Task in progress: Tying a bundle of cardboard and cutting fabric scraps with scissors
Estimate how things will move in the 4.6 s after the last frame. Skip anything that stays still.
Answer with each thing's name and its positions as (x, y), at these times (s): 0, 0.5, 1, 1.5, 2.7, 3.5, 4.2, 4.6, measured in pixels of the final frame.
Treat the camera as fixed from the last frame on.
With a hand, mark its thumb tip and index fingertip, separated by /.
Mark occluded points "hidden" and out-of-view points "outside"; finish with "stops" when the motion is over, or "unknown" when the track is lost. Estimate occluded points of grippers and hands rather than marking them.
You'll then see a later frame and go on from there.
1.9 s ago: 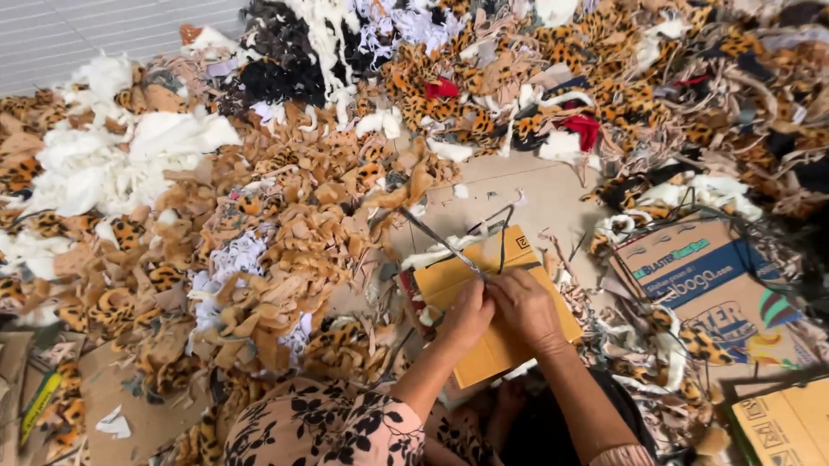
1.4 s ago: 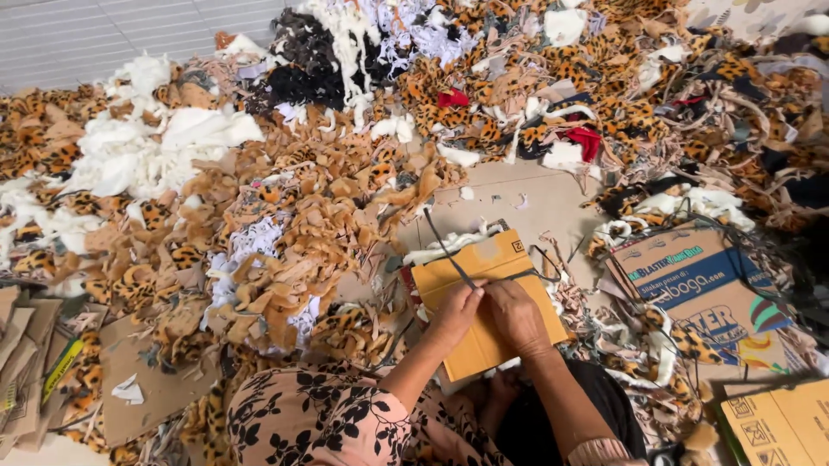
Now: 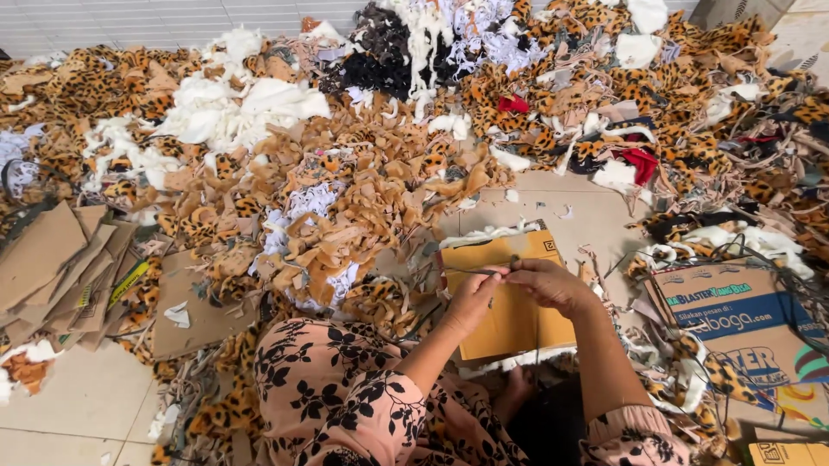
yellow cardboard bundle: (508, 298) (510, 281) (464, 286) (446, 316) (437, 317) (441, 318) (442, 320) (430, 323)
dark grey tying strap: (508, 272) (499, 263) (463, 273) (448, 272) (443, 301) (439, 296) (441, 291) (426, 296)
left hand: (497, 275)/(509, 272) (476, 274)/(488, 273) (421, 269)/(431, 272) (408, 269)/(418, 270) (406, 300)/(408, 310) (418, 288)/(423, 288) (411, 291)/(413, 297) (395, 306)/(399, 310)
right hand: (504, 276)/(506, 275) (523, 244)/(531, 239) (498, 261)/(504, 254) (485, 257)/(492, 263) (512, 301)/(505, 285) (458, 298)/(465, 299) (472, 279)/(483, 280) (475, 275)/(478, 276)

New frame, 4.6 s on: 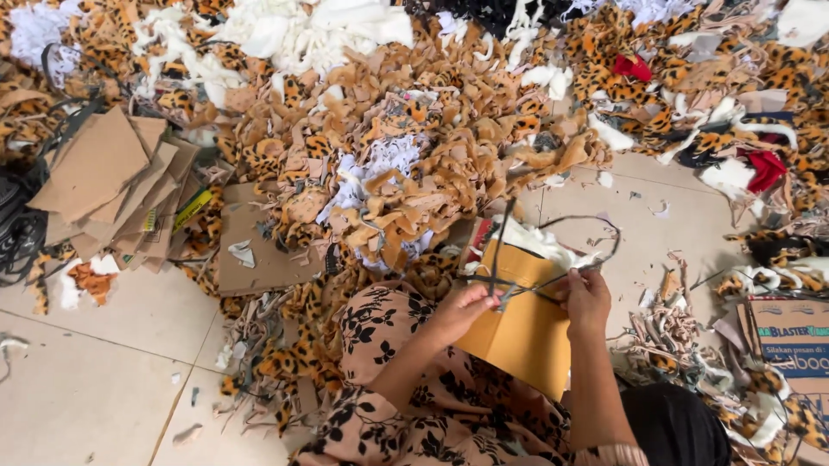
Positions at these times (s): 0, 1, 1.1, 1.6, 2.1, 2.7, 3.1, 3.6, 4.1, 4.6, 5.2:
yellow cardboard bundle: (521, 318) (531, 320) (532, 319) (530, 320) (531, 321) (531, 322) (527, 319) (532, 306) (531, 308) stops
dark grey tying strap: (521, 289) (534, 276) (534, 274) (535, 273) (540, 274) (541, 281) (540, 287) (552, 291) (530, 284) stops
left hand: (497, 303)/(500, 306) (528, 289)/(527, 282) (529, 289)/(526, 282) (529, 286)/(526, 284) (528, 289)/(526, 284) (534, 295)/(531, 289) (530, 294)/(529, 291) (540, 294)/(539, 291) (525, 284)/(524, 284) (517, 287)/(517, 287) (527, 290)/(518, 282)
right hand: (573, 272)/(574, 273) (529, 292)/(531, 293) (530, 291)/(532, 293) (528, 294)/(531, 292) (533, 285)/(545, 299) (542, 290)/(549, 301) (545, 280)/(549, 279) (571, 269)/(572, 273) (535, 283)/(539, 281) (537, 279)/(544, 272) (527, 280)/(528, 282)

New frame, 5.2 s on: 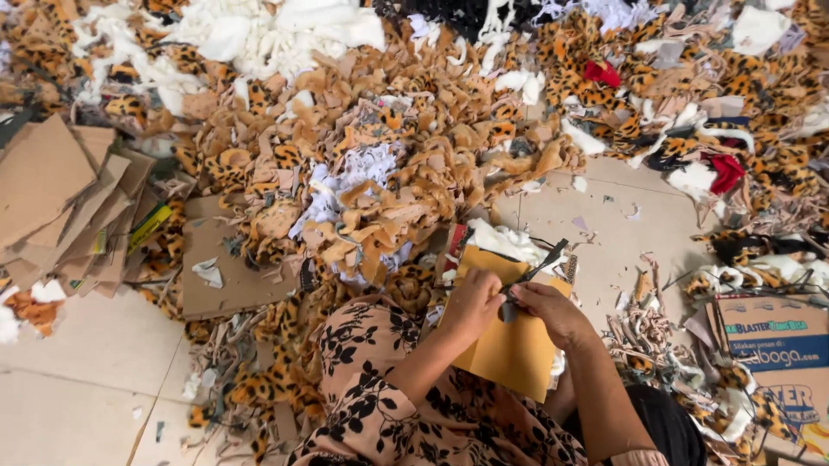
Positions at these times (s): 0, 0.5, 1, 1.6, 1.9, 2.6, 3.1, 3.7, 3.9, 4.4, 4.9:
yellow cardboard bundle: (510, 321) (502, 317) (502, 306) (465, 338) (464, 339) (490, 343) (498, 320) (505, 301) (507, 286) (542, 246) (636, 263)
dark grey tying strap: (509, 295) (513, 300) (522, 288) (506, 319) (511, 320) (517, 324) (515, 326) (559, 332) (563, 309) (649, 317) (647, 286)
left hand: (504, 298)/(495, 290) (475, 296)/(471, 291) (462, 302)/(452, 277) (441, 307)/(435, 292) (448, 300)/(444, 283) (455, 303)/(450, 296) (462, 299)/(450, 291) (480, 303)/(447, 276) (503, 296)/(469, 274) (452, 326)/(434, 285) (456, 297)/(451, 278)
right hand: (504, 288)/(505, 289) (534, 308)/(538, 303) (538, 341)/(567, 312) (553, 299)/(561, 292) (579, 282)/(580, 309) (563, 244)/(568, 221) (632, 267)/(629, 266) (535, 339)/(553, 282) (521, 321)/(534, 272) (584, 280)/(593, 273) (424, 358)/(414, 334)

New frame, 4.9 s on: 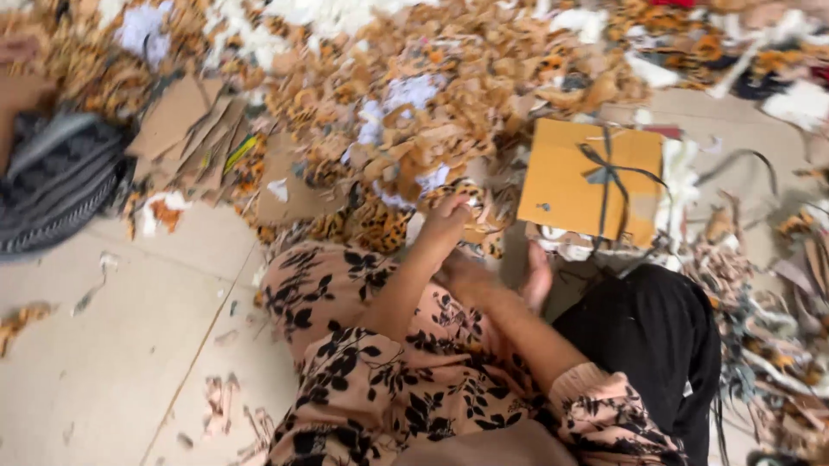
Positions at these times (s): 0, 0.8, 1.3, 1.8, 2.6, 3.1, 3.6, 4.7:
yellow cardboard bundle: (593, 184) (593, 184) (593, 184) (593, 184) (593, 184) (593, 184) (593, 184) (692, 201)
dark grey tying strap: (606, 171) (606, 171) (606, 171) (606, 171) (606, 171) (606, 171) (606, 171) (712, 187)
dark grey tying strap: hidden hidden hidden hidden (610, 278) (573, 256) (567, 238) (580, 164)
left hand: (472, 208)/(472, 196) (432, 242)/(442, 248) (444, 245)/(454, 243) (487, 256)/(500, 250) (580, 257)/(592, 248) (539, 262)/(551, 250) (538, 226)/(535, 221) (528, 179)/(527, 169)
right hand: (445, 278)/(439, 257) (630, 195)/(611, 172) (583, 268)/(592, 279) (564, 231)/(567, 232) (602, 222)/(599, 221) (601, 283)/(583, 266) (504, 302)/(517, 293) (678, 318)/(667, 303)

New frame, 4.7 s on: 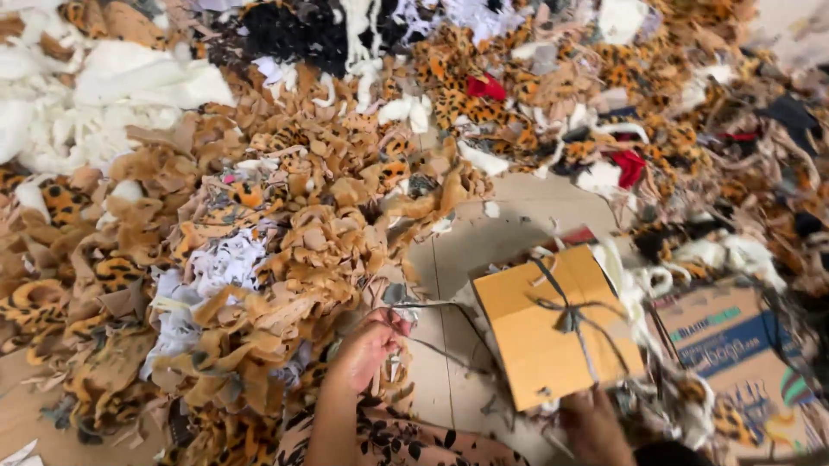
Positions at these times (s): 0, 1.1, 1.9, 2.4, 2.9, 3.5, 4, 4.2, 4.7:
yellow cardboard bundle: (557, 326) (525, 327) (525, 327) (525, 327) (526, 336) (468, 386) stops
dark grey tying strap: (570, 312) (540, 331) (540, 331) (540, 331) (540, 327) (474, 373) stops
dark grey tying strap: (447, 307) (422, 287) (416, 289) (450, 228) (446, 267) (597, 284) (592, 314) (561, 291) (507, 342)
left hand: (396, 334)/(393, 327) (369, 292)/(366, 289) (393, 293)/(407, 280) (390, 299)/(405, 282) (413, 311)/(425, 284) (402, 393)/(411, 349) (435, 380)/(439, 352) (451, 401)/(449, 376) (453, 390)/(457, 373)
right hand: (570, 421)/(556, 406) (770, 282)/(785, 273) (454, 279)/(439, 228) (504, 147)/(500, 139) (570, 274)/(578, 267) (591, 308)/(562, 312) (581, 336)/(564, 362) (541, 354)/(542, 355) (532, 360)/(533, 346)

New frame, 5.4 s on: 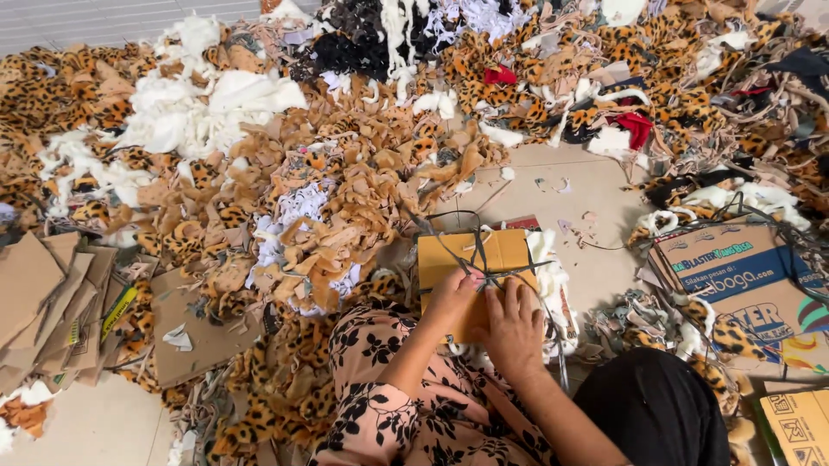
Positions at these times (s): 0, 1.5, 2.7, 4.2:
yellow cardboard bundle: (479, 285) (474, 275) (480, 318) (488, 295)
dark grey tying strap: (487, 274) (480, 264) (492, 301) (502, 282)
dark grey tying strap: (477, 272) (495, 253) (465, 290) (496, 279)
left hand: (474, 275)/(484, 275) (464, 259)/(474, 255) (441, 261)/(446, 274) (449, 292)/(452, 294)
right hand: (472, 330)/(489, 290) (532, 230)/(523, 241) (465, 233)/(466, 237) (534, 254)/(540, 261)

